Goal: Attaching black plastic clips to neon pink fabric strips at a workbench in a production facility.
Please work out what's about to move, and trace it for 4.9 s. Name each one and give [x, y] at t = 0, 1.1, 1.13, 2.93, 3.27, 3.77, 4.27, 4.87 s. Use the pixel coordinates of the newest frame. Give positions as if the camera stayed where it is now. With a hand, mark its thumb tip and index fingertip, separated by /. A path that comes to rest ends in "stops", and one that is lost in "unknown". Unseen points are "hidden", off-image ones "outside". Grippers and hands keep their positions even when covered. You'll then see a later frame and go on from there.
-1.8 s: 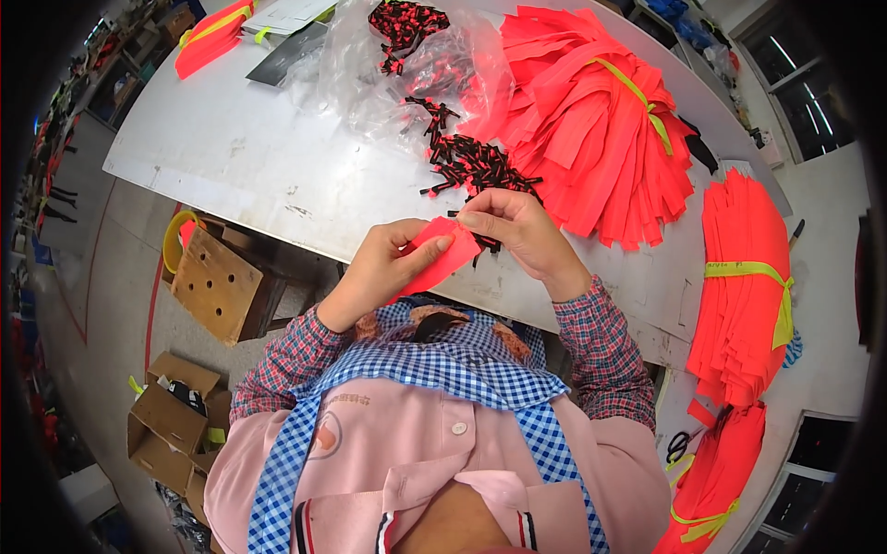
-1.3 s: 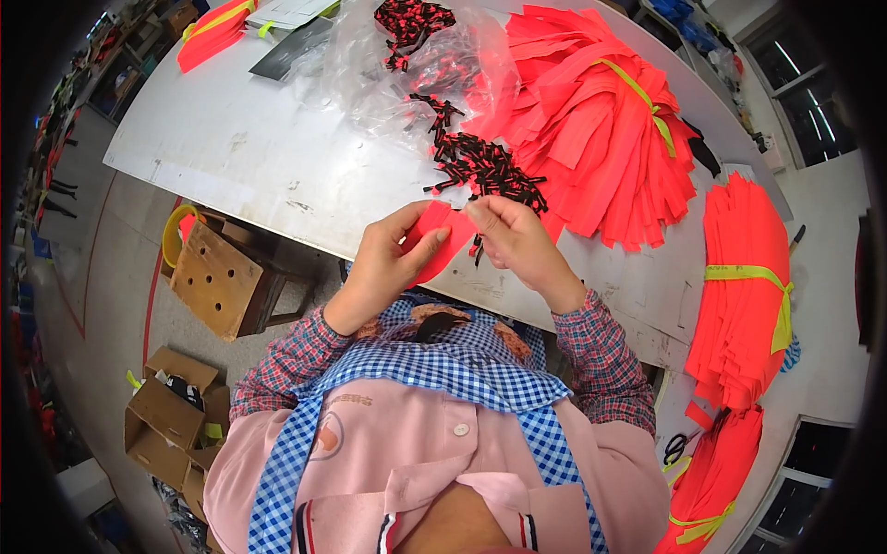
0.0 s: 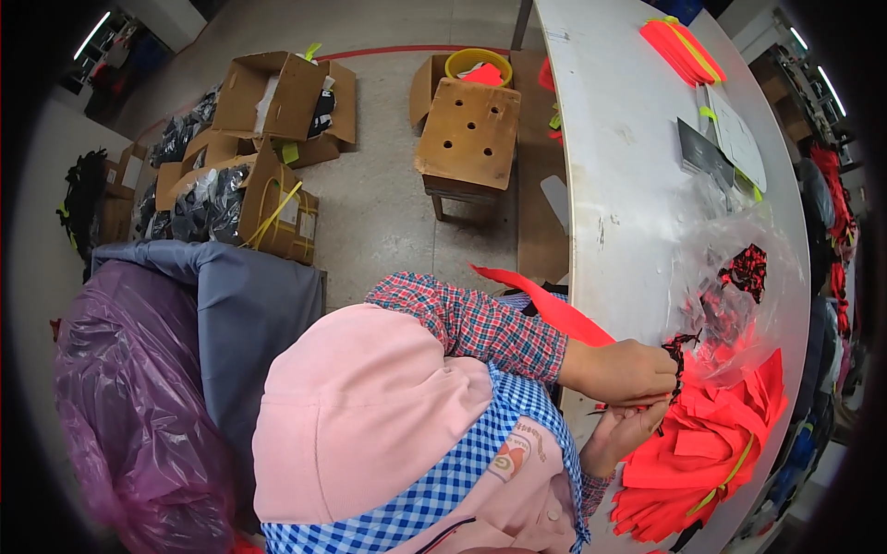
neon pink zipper strip: [557, 313] [633, 405] [632, 405] [587, 370] [576, 347] [569, 340] [579, 361] [596, 348]
black zipper pull clip: hidden [637, 437] [637, 437] hidden [618, 345] [586, 350] [588, 340] [591, 370]
left hand: [658, 403]/[654, 390] [634, 408]/[652, 406] [634, 408]/[652, 406] [612, 365]/[617, 355] [602, 314]/[619, 316] [607, 320]/[629, 313] [605, 357]/[625, 349] [593, 360]/[608, 352]
right hand: [667, 398]/[657, 391] [659, 438]/[662, 416] [658, 438]/[661, 418] [634, 369]/[625, 354] [636, 344]/[630, 326] [617, 350]/[615, 340] [618, 367]/[612, 365] [602, 374]/[614, 361]

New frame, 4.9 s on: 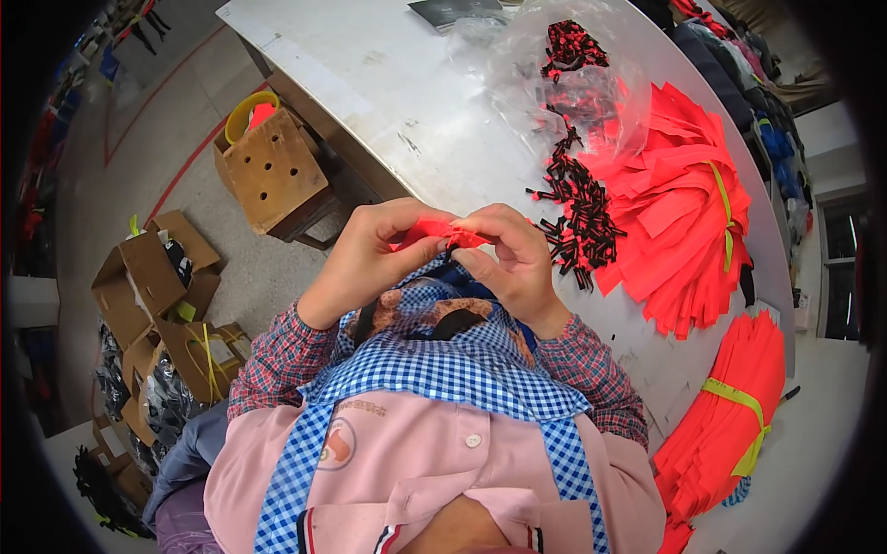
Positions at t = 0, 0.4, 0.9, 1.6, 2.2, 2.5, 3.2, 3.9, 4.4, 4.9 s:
neon pink zipper strip: [432, 234] [435, 254] [437, 259] [458, 263] [448, 247] [423, 229] [376, 185] [407, 194] [348, 198] [329, 131]
black zipper pull clip: [448, 253] hidden hidden [471, 297] [454, 275] [422, 245] [366, 193] [401, 206] [356, 200] [315, 142]
wooden stool with holes: [273, 172] [273, 172] [273, 172] [273, 172] [273, 172] [273, 172] [277, 179] [248, 284] [229, 324] [224, 335]
left hand: [442, 244]/[451, 225] [435, 260]/[449, 248] [444, 265]/[456, 259] [459, 272]/[471, 264] [452, 254]/[460, 246] [434, 233]/[435, 230] [271, 223]/[249, 240] [247, 332]/[253, 335] [216, 336]/[201, 340] [262, 165]/[252, 171]
right hand: [459, 247]/[460, 227] [446, 267]/[456, 247] [452, 275]/[464, 260] [465, 279]/[478, 265] [452, 250]/[459, 241] [436, 221]/[434, 216] [430, 117]/[426, 127] [466, 142]/[461, 152] [394, 112]/[394, 124] [348, 97]/[357, 104]

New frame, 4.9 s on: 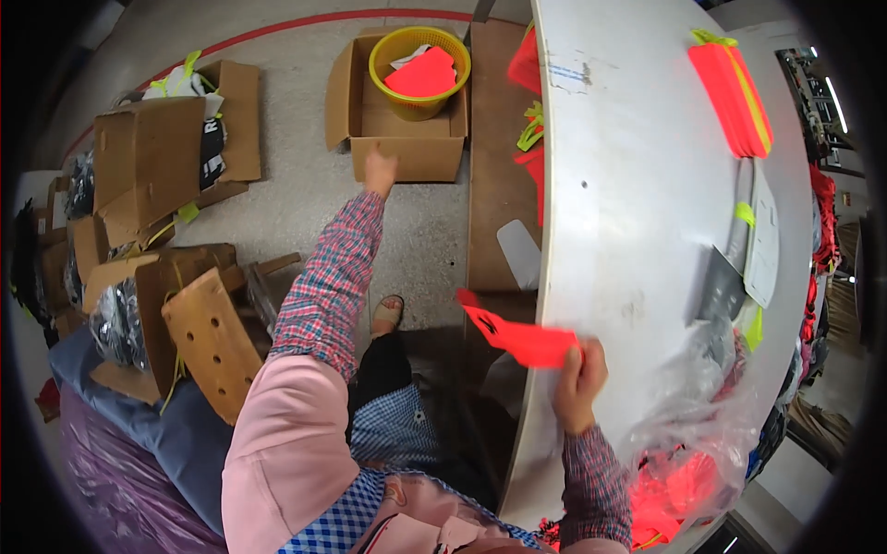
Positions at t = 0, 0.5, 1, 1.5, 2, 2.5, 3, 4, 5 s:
neon pink zipper strip: [517, 338] [490, 330] [468, 320] [512, 321] [474, 333] [526, 337] [478, 343] outside outside
black zipper pull clip: [489, 325] [498, 333] [507, 340] [515, 346] hidden hidden hidden hidden hidden
yellow plastic basket with fabric pieces: [419, 69] [426, 74] [477, 95] [555, 195] [555, 182] hidden hidden hidden hidden
open cardboard box: [402, 118] [402, 118] [402, 118] [402, 118] [413, 130] [398, 267] [425, 355] stops
left hand: [396, 153]/[378, 142] [422, 93]/[420, 99] [446, 127]/[445, 126] [535, 206]/[528, 203] [416, 165]/[416, 163] [429, 345]/[428, 349] [432, 250]/[442, 247] outside/[466, 550] outside
right hand: [576, 348]/[571, 349] [576, 402]/[577, 405] [573, 374]/[575, 377] [584, 384]/[585, 389] [578, 385]/[579, 388] [566, 355]/[568, 352] [538, 413]/[541, 409] [451, 549]/[463, 541] outside

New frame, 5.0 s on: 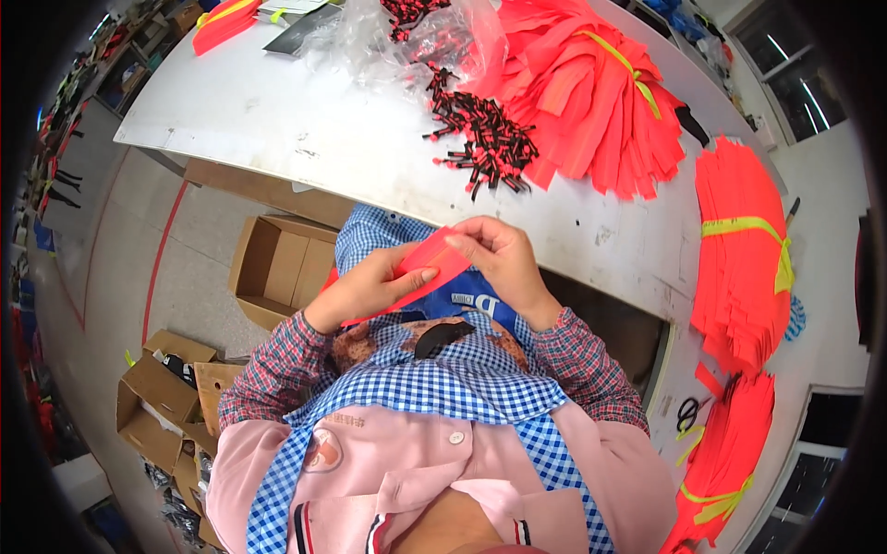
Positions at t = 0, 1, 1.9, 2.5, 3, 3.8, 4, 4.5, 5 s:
neon pink zipper strip: [427, 263] [456, 197] [373, 197] [377, 179] [417, 167] [405, 175] [398, 165] [394, 177] [394, 184]
black zipper pull clip: hidden hidden hidden [434, 118] [444, 160] [431, 165] [412, 150] [408, 167] [412, 181]
left hand: [433, 274]/[435, 266] [461, 184]/[471, 167] [377, 182]/[383, 180] [381, 154]/[386, 151] [426, 160]/[430, 151] [417, 155]/[424, 135] [400, 142]/[406, 123] [398, 149]/[416, 134] [408, 169]/[425, 156]
right hand: [455, 236]/[451, 234] [476, 175]/[466, 180] [433, 134]/[432, 132] [437, 114]/[440, 111] [442, 151]/[446, 137] [437, 167]/[432, 157] [432, 166]/[432, 156] [432, 164]/[422, 170] [430, 173]/[424, 176]

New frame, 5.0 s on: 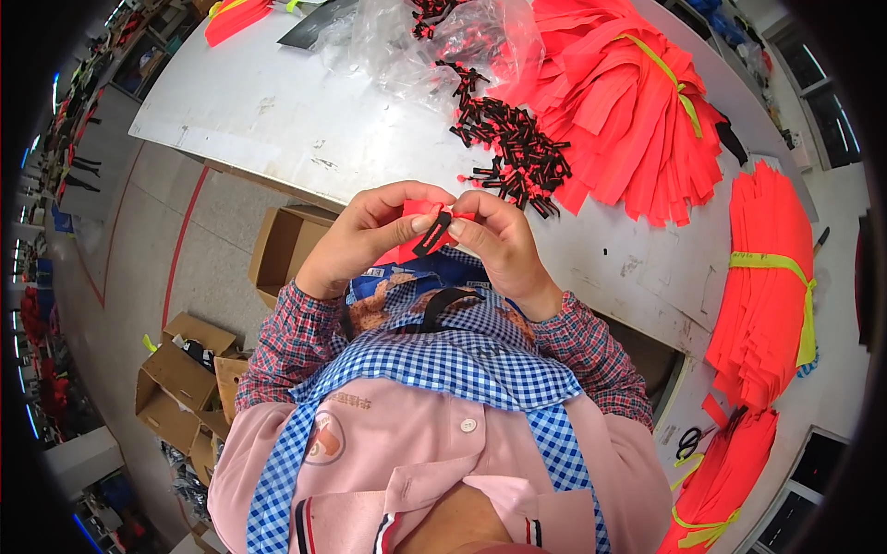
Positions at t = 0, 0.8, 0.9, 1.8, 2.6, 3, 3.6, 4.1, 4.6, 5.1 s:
neon pink zipper strip: [413, 235] [408, 243] [407, 243] [405, 260] [402, 259] [404, 259] [419, 257] [419, 258] [478, 214] [420, 208]
black zipper pull clip: [432, 233] [425, 238] [424, 239] [431, 256] hidden hidden hidden [433, 285] [364, 304] [277, 291]
left hand: [428, 221]/[447, 202] [423, 231]/[440, 209] [422, 232]/[439, 211] [418, 250]/[434, 234] [416, 263]/[431, 248] [415, 266]/[427, 253] [417, 260]/[428, 251] [429, 267]/[428, 266] [361, 291]/[371, 287] [273, 282]/[280, 279]
right hand: [452, 226]/[446, 225] [445, 234]/[443, 235] [444, 237]/[442, 238] [440, 251]/[436, 250] [429, 273]/[434, 256] [427, 272]/[433, 256] [424, 266]/[434, 253] [436, 254]/[432, 265] [605, 154]/[580, 153] [622, 149]/[604, 148]

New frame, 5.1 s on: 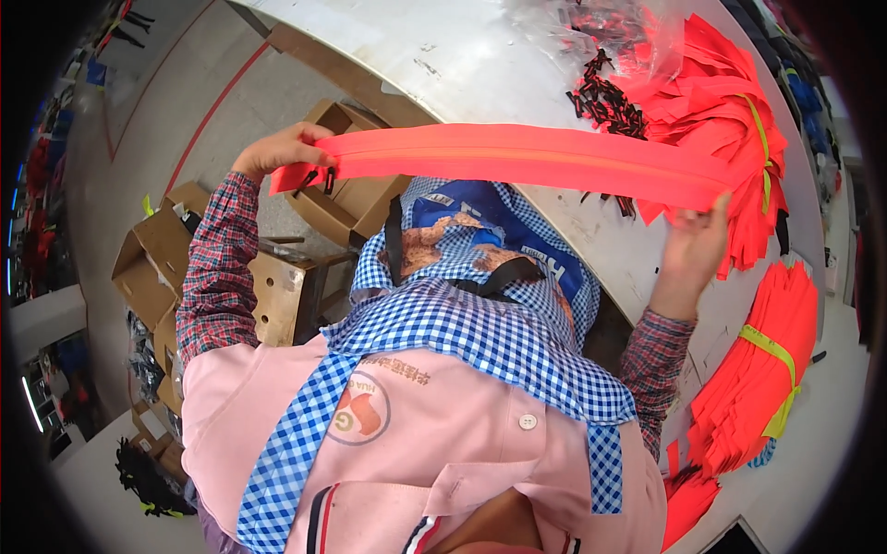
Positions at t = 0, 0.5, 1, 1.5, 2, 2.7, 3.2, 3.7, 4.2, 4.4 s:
neon pink zipper strip: [506, 152] [403, 241] [403, 241] [403, 241] [403, 241] [403, 241] [403, 241] [403, 241] [403, 241] hidden
open cardboard box: [349, 187] [345, 165] stops
left hand: [331, 168]/[337, 168] [310, 180]/[301, 156] [374, 197]/[371, 178] [350, 216]/[348, 202] [359, 217]/[357, 216] [410, 202]/[420, 207] [402, 201]/[400, 206] [419, 282]/[418, 282] [397, 271]/[398, 275] [373, 273]/[372, 275]
right hand: [730, 192]/[716, 183] [528, 394]/[524, 392] [547, 316]/[542, 306] [551, 269]/[551, 260] [548, 250]/[553, 241] [552, 255]/[553, 246] [618, 334]/[618, 319] [660, 382]/[667, 385] [578, 183]/[578, 161] [523, 164]/[518, 125]

